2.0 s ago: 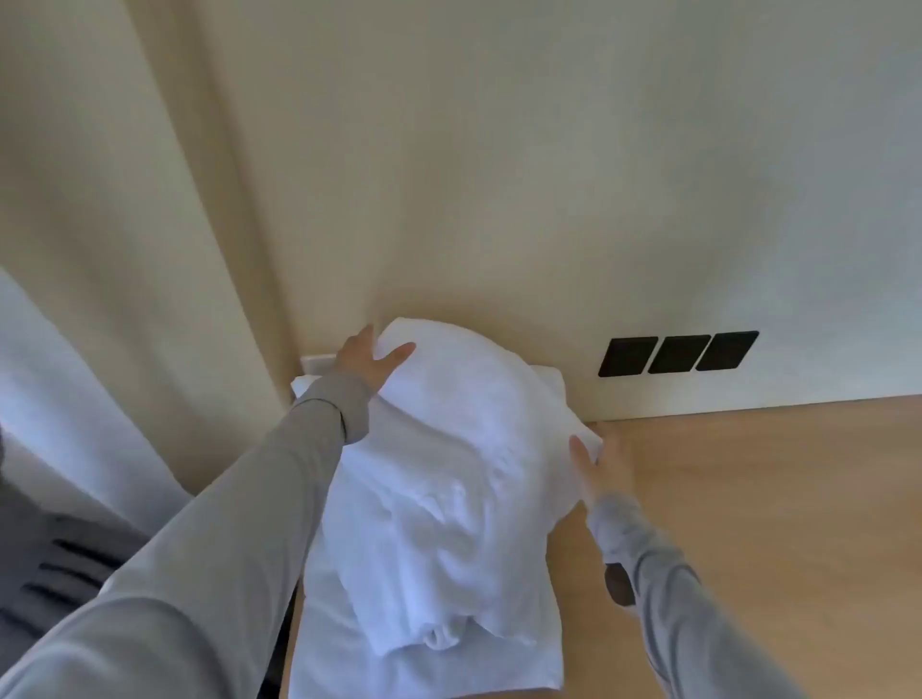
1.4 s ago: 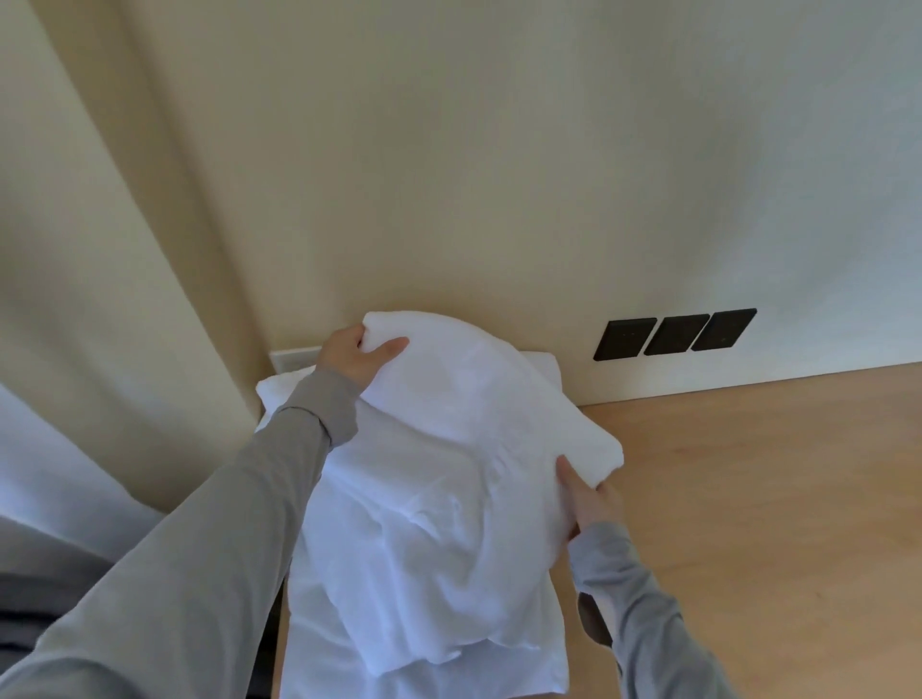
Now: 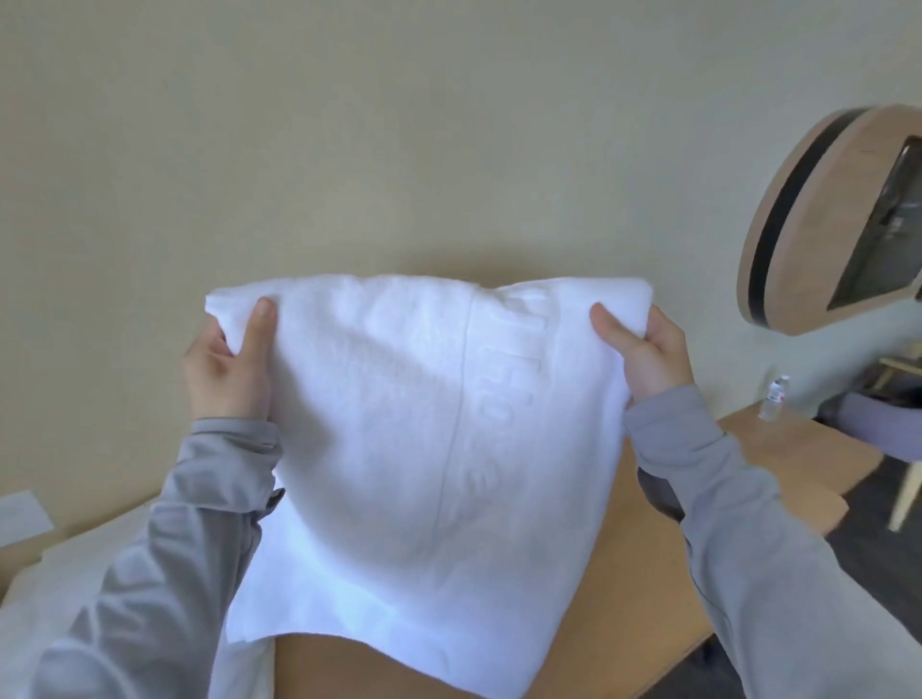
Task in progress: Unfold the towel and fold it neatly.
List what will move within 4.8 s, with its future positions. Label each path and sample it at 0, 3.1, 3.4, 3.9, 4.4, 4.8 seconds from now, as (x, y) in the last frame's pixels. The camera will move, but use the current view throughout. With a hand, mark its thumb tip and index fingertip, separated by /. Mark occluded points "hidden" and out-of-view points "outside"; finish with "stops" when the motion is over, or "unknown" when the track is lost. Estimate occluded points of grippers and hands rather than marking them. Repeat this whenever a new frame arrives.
white hotel towel with embossed logo: (429, 461) (525, 595) (543, 585) (560, 571) (571, 552) (571, 552)
left hand: (260, 298)/(263, 320) (448, 586)/(413, 597) (452, 588)/(422, 594) (454, 591)/(420, 604) (462, 634)/(438, 662) (459, 653)/(430, 661)
right hand: (589, 309)/(595, 310) (691, 502)/(713, 500) (696, 500)/(712, 495) (636, 497)/(634, 467) (494, 561)/(476, 540) (423, 525)/(410, 512)

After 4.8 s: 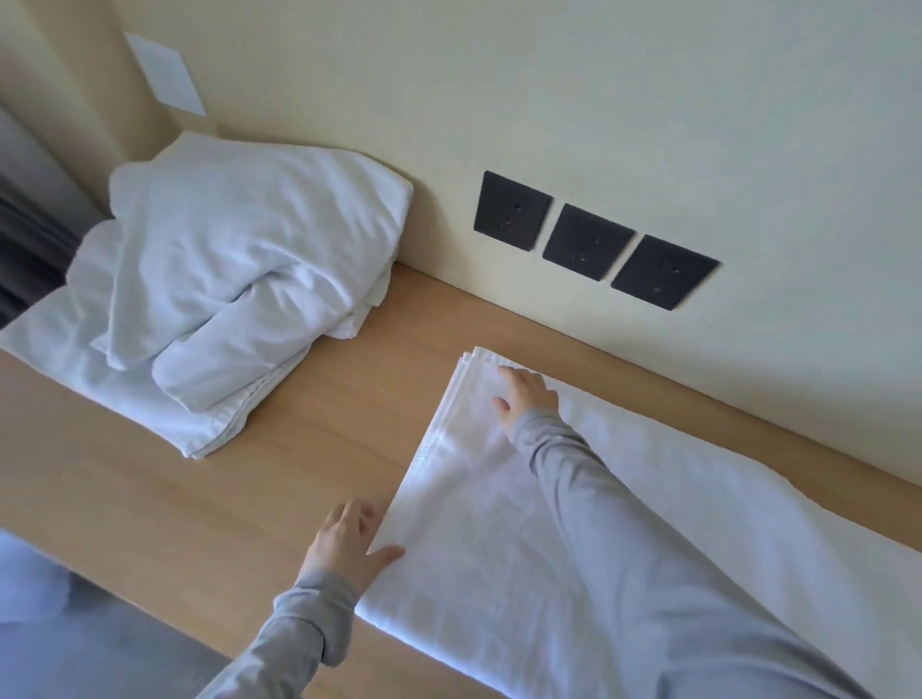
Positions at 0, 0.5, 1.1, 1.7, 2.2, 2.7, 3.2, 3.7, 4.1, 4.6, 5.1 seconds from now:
white hotel towel with embossed logo: (648, 555) (579, 555) (578, 554) (586, 530) (561, 525) (565, 525) (560, 485) (770, 185) outside outside outside
left hand: (402, 547)/(373, 521) (427, 493)/(409, 495) (405, 540)/(385, 518) (382, 594)/(369, 596) (367, 610)/(353, 612) (374, 616)/(347, 621) (353, 474)/(322, 481) unknown
right hand: (496, 394)/(500, 367) (487, 357)/(486, 357) (478, 369)/(474, 359) (477, 354)/(497, 357) (453, 370)/(467, 361) (453, 374)/(468, 362) (598, 268)/(610, 284) unknown

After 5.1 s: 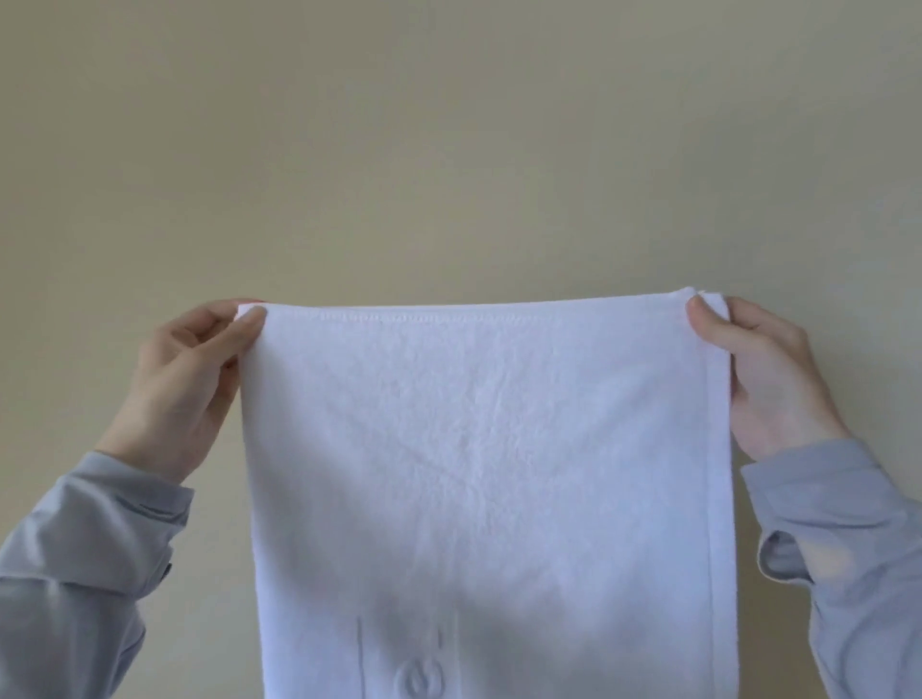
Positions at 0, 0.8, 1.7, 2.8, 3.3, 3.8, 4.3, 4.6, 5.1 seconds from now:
white hotel towel with embossed logo: (490, 512) (681, 550) outside outside stops
left hand: (260, 314)/(268, 316) (555, 384)/(527, 390) outside outside outside outside outside outside outside
right hand: (674, 307)/(663, 313) (864, 315)/(853, 332) outside outside outside outside outside outside outside

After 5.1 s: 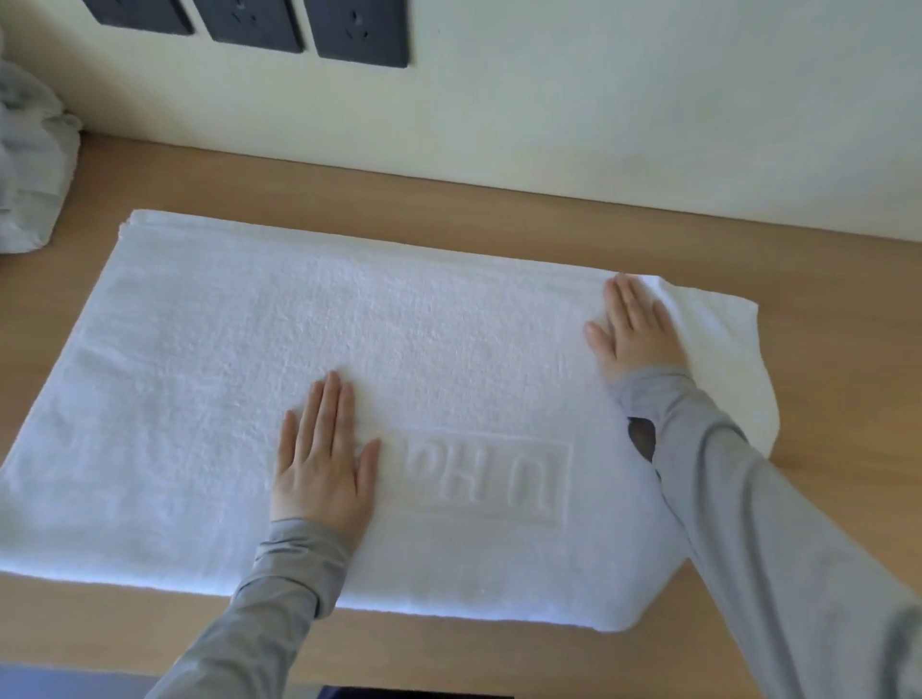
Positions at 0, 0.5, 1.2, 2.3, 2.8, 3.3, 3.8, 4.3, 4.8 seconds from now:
white hotel towel with embossed logo: (396, 411) (372, 407) (440, 412) (447, 417) (450, 417) (448, 419) (438, 418) (453, 417) (452, 413)
left hand: (369, 438)/(338, 386) (388, 438)/(351, 387) (588, 466)/(559, 410) (590, 457)/(565, 402) (590, 457)/(565, 401) (591, 458)/(565, 402) (596, 459)/(566, 401) (591, 455)/(562, 406) (585, 460)/(563, 407)
right hand: (590, 325)/(609, 282) (747, 440)/(762, 431) (727, 436)/(730, 386) (778, 574)/(799, 575) (792, 561)/(802, 601) (781, 573)/(801, 571) (779, 565)/(794, 585) (753, 368)/(753, 368) (723, 317)/(752, 289)

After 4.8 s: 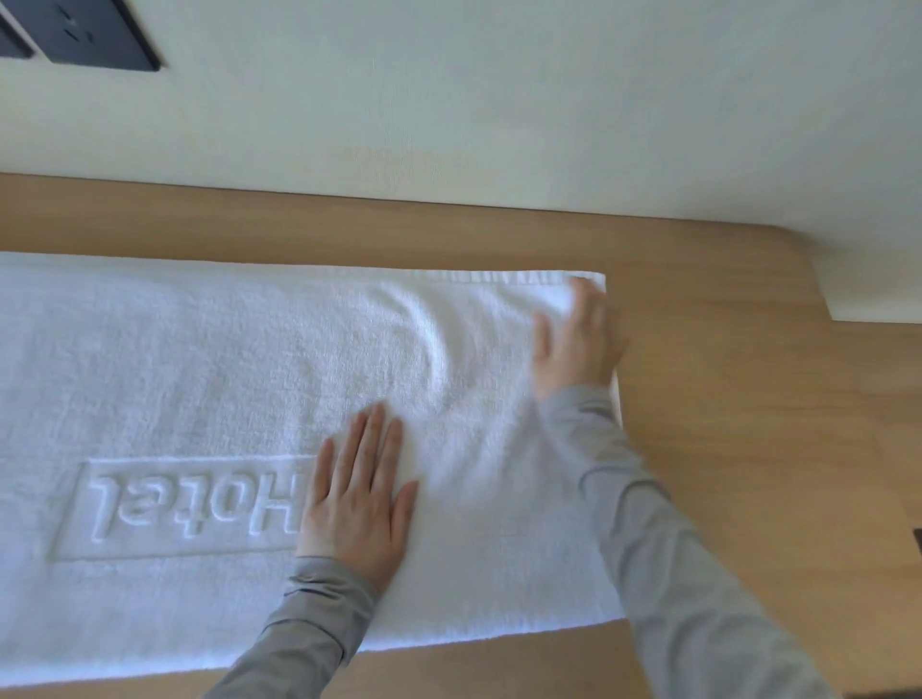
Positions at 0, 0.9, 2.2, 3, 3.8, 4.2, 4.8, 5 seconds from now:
white hotel towel with embossed logo: (274, 440) (274, 440) (274, 440) (274, 440) (319, 436) (342, 438) (155, 492) (22, 528)
left hand: (406, 477)/(389, 421) (406, 475)/(388, 419) (406, 471)/(386, 418) (402, 468)/(365, 429) (559, 567)/(581, 595) (578, 586)/(534, 629) outside outside
right hand: (540, 314)/(568, 283) (426, 365)/(419, 323) (566, 550)/(579, 497) (498, 364)/(488, 309) (548, 299)/(552, 264) (556, 273)/(556, 264) (353, 138)/(295, 93) (143, 111)/(115, 66)

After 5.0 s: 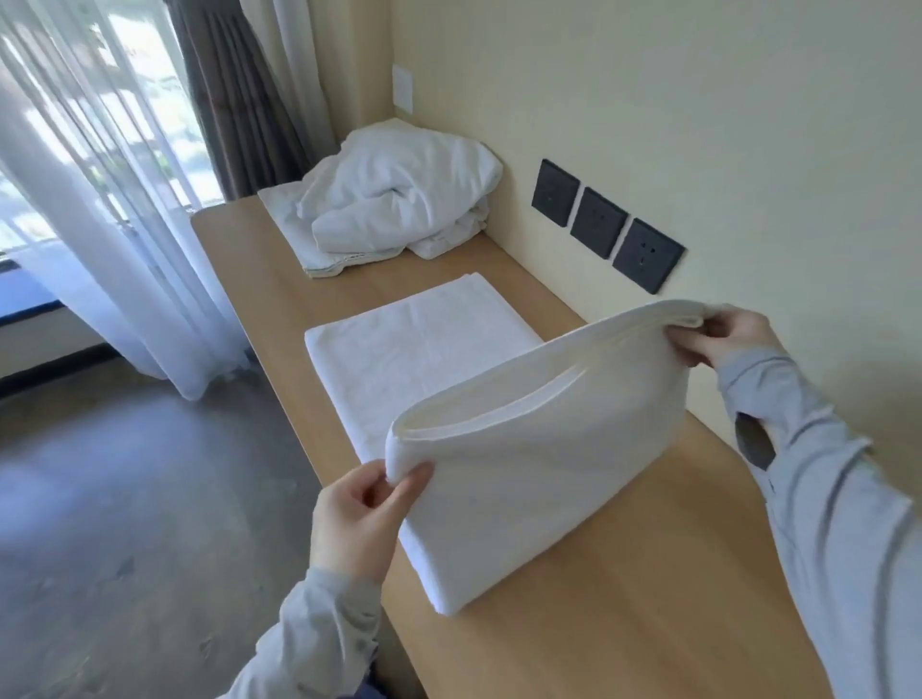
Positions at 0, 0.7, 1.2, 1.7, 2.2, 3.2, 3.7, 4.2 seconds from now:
white hotel towel with embossed logo: (497, 425) (415, 357) (439, 366) (435, 356) (427, 369) (430, 383) stops
left hand: (430, 465)/(390, 517) (316, 331)/(291, 358) (320, 342)/(306, 335) (360, 331)/(342, 325) (345, 317)/(331, 324) (365, 335)/(369, 316) stops
right hand: (667, 333)/(673, 316) (493, 236)/(505, 247) (476, 280)/(486, 269) (428, 268)/(450, 278) (440, 277)/(453, 282) (463, 285)/(484, 265) (526, 348)/(557, 347) (333, 439)/(372, 404)

